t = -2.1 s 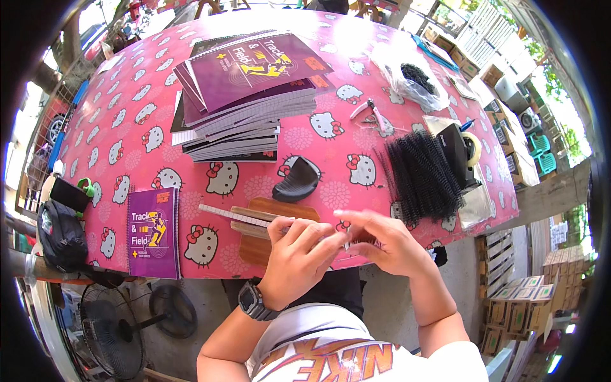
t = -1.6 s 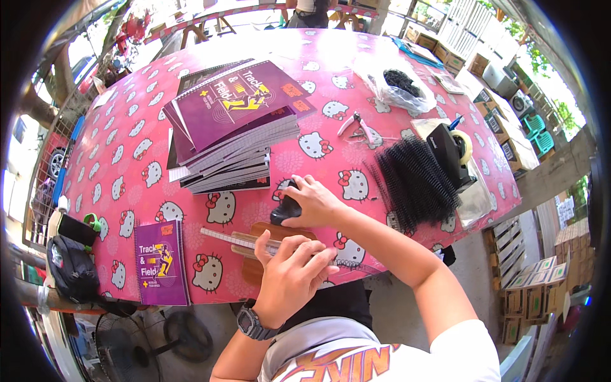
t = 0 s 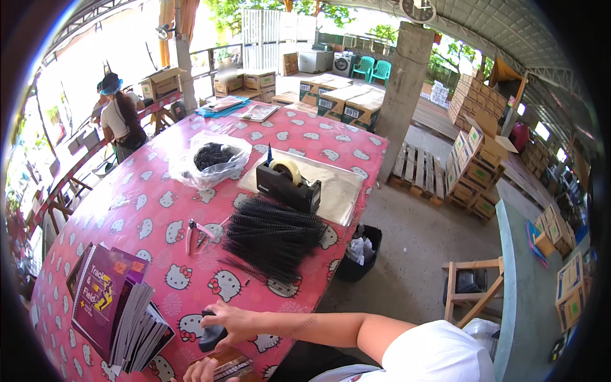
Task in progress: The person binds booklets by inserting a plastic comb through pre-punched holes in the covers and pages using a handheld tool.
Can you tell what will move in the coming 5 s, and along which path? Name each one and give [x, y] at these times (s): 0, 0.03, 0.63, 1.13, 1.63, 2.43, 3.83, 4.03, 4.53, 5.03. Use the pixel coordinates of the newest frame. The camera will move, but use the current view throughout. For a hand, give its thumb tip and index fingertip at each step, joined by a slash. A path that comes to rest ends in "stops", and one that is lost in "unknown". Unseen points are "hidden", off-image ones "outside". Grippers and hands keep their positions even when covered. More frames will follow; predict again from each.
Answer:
black rubber pad tool: [211, 333] [211, 336] [214, 362] [198, 356] [204, 354] [175, 376] hidden [220, 337] stops
purple Track & Field booklet: [229, 369] [229, 369] outside outside outside outside outside outside stops
wooden slotted stand: [232, 364] [232, 364] [232, 364] [232, 364] [232, 364] [232, 364] [232, 364] [232, 364] [221, 377] outside
black spiral binding coil: [291, 331] [294, 333] [264, 350] [245, 360] [234, 369] [213, 380] outside outside outside outside
left hand: [223, 372]/[222, 370] [223, 372]/[222, 370] [233, 373]/[217, 375] [228, 375]/[189, 369] outside outside/[166, 381] outside unknown
right hand: [221, 351]/[204, 328] [222, 352]/[205, 331] [243, 360]/[228, 357] [220, 364]/[210, 352] [209, 366]/[201, 354] [186, 380]/[181, 374] outside/[184, 379] [207, 345]/[178, 306] [238, 374]/[203, 356] [124, 254]/[135, 250]

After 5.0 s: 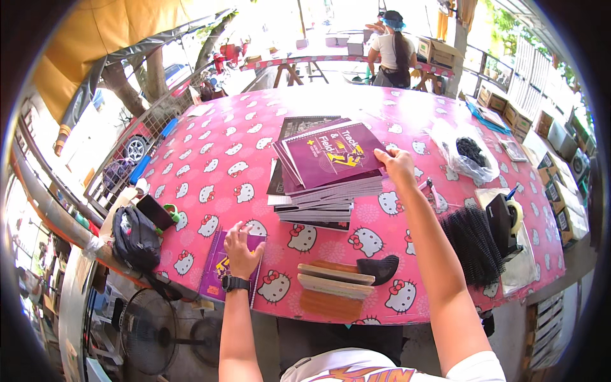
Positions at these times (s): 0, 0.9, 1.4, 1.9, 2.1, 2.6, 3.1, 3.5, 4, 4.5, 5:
black rubber pad tool: [379, 268] [379, 268] [379, 268] [379, 268] [379, 268] [379, 268] [379, 268] [377, 269] [391, 261] [388, 285] [406, 282]
purple Track & Field booklet: [334, 153] [346, 282] [335, 281] [341, 274] [337, 275] [337, 272] [336, 273] stops
black spiral binding coil: hidden hidden hidden [440, 248] [432, 259] [408, 287] [404, 290] [404, 295] [404, 300] [411, 298] [413, 295]
left hand: [262, 245]/[250, 229] [309, 279]/[295, 267] [291, 266]/[290, 253] [390, 295]/[374, 263] [388, 293]/[382, 276] [376, 290]/[381, 284] [379, 295]/[384, 287] [384, 293]/[386, 289] [385, 294]/[384, 284] [382, 292]/[381, 282] [376, 291]/[380, 282]
right hand: [376, 151]/[382, 157] [388, 291]/[391, 283] [433, 248]/[436, 241] [440, 242]/[444, 233] [427, 263]/[425, 247] [405, 290]/[402, 279] [398, 295]/[390, 271] [382, 281]/[393, 249] [383, 283]/[388, 268] [385, 307]/[386, 274] [391, 300]/[411, 275]

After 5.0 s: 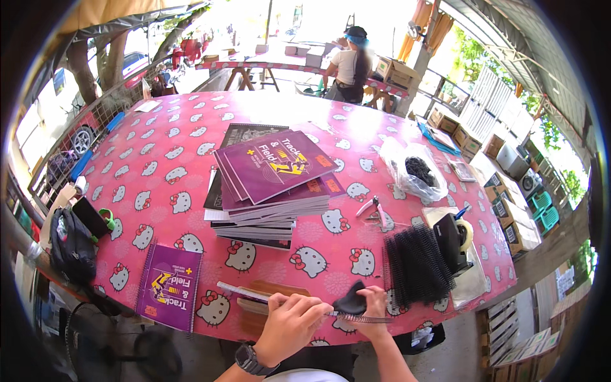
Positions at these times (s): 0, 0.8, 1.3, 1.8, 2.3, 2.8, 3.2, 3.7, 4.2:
black rubber pad tool: [351, 301] [340, 292] [344, 289] [300, 296] [307, 293] [323, 279] [338, 302] [341, 309] [328, 315]
black spiral binding coil: [363, 319] [360, 315] [353, 323] [358, 330] [361, 328] [353, 322] [350, 326] [354, 326] [358, 330]
left hand: [323, 316]/[327, 307] [325, 317]/[322, 307] [308, 316]/[297, 307] [315, 317]/[316, 308] [319, 325]/[315, 316] [316, 321]/[314, 311] [299, 318]/[289, 307] [303, 319]/[295, 307] [296, 315]/[285, 284]
right hand: [337, 319]/[356, 295] [333, 309]/[338, 281] [360, 287]/[349, 291] [313, 309]/[301, 291] [327, 308]/[320, 294] [327, 296]/[332, 274] [341, 314]/[339, 299] [346, 315]/[335, 303] [342, 313]/[329, 303]

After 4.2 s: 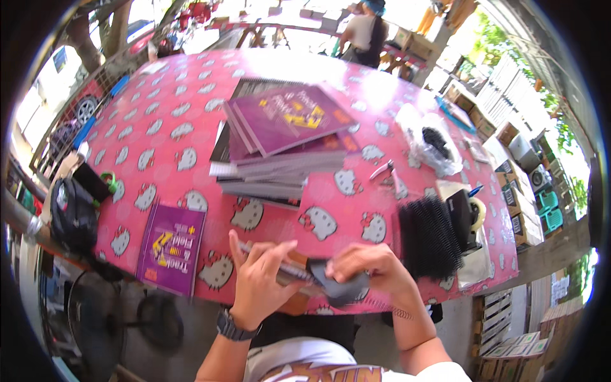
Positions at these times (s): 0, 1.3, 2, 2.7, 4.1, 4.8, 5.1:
black rubber pad tool: [338, 283] [287, 238] [310, 228] [320, 254] [343, 236] [347, 233] [347, 233]
purple Track & Field booklet: [291, 269] [294, 270] [312, 277] [329, 286] [161, 246] [166, 248] [168, 245]
black spiral binding coil: [368, 301] [313, 273] [321, 272] [339, 277] hidden hidden hidden
left hand: [304, 280]/[294, 246] [249, 248]/[241, 227] [268, 253]/[265, 230] [328, 279]/[328, 269] [199, 268]/[172, 241] [146, 287]/[126, 255] [144, 277]/[140, 260]
right hand: [352, 281]/[340, 269] [300, 250]/[286, 234] [327, 235]/[311, 224] [326, 288]/[340, 270] [332, 251]/[352, 225] [295, 243]/[289, 235] [207, 223]/[197, 209]

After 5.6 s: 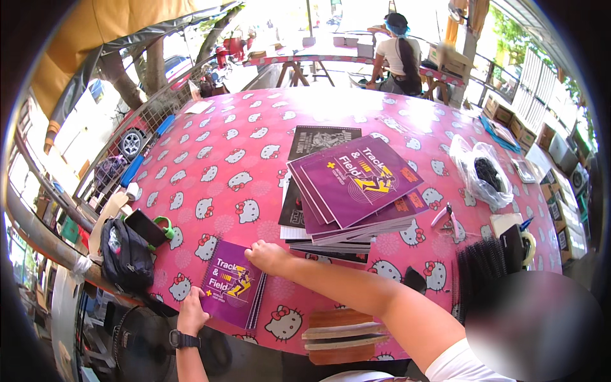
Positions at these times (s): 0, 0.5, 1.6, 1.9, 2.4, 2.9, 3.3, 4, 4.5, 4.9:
purple Track & Field booklet: [361, 178] [361, 178] [362, 306] [358, 320] [327, 319] [337, 329] [335, 327] [334, 327] [333, 327] [330, 331]
black spiral binding coil: hidden hidden hidden hidden hidden [441, 310] [409, 344] [408, 341] [404, 345] [397, 350]
left hand: [208, 313]/[199, 296] [207, 309]/[200, 288] [311, 319]/[303, 304] [319, 332]/[313, 320] [289, 300]/[285, 284] [391, 356]/[366, 316] [388, 342]/[386, 318] [385, 341]/[386, 315] [384, 343]/[387, 317] [363, 354]/[373, 352]
right hand: [258, 261]/[253, 253] [259, 277]/[243, 260] [407, 316]/[413, 307] [388, 327]/[387, 317] [450, 273]/[457, 264] [430, 311]/[424, 297] [403, 349]/[400, 338] [404, 344]/[398, 336] [402, 351]/[396, 343] [399, 353]/[390, 348]

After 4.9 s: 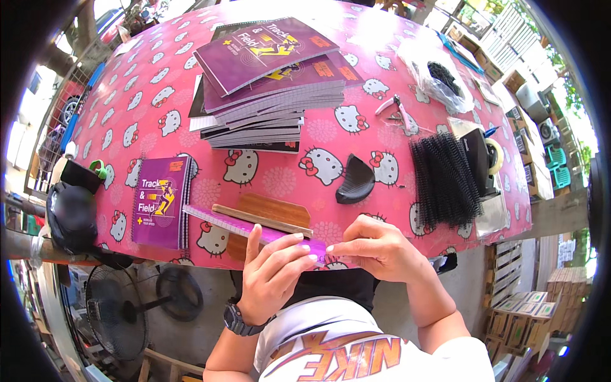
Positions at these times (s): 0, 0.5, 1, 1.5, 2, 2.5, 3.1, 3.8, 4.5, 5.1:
black rubber pad tool: [355, 180] [355, 180] [350, 183] [338, 208] [331, 216] [321, 199] [361, 231] [344, 231] [318, 221] [314, 172]
purple Track & Field booklet: [256, 234] [256, 229] [252, 229] [255, 226] [253, 228] [255, 228] [292, 221] [304, 223] [308, 227] [324, 229]
black spiral binding coil: [344, 254] [352, 249] [361, 250] [358, 254] [342, 250] [344, 247] [379, 243] [375, 248] [348, 244] [328, 229]
left hand: [303, 262]/[313, 258] [321, 255]/[323, 241] [327, 256]/[323, 238] [318, 236]/[310, 236] [298, 245]/[291, 224] [294, 241]/[254, 201] [273, 223]/[227, 200] [274, 213]/[245, 183] [280, 219]/[257, 187] [277, 217]/[260, 185]
right hand: [348, 259]/[333, 250] [346, 250]/[338, 215] [349, 210]/[346, 173] [338, 242]/[331, 195] [334, 244]/[324, 207] [320, 225]/[314, 197] [391, 239]/[342, 220] [374, 241]/[336, 222] [341, 239]/[316, 213] [316, 189]/[316, 163]

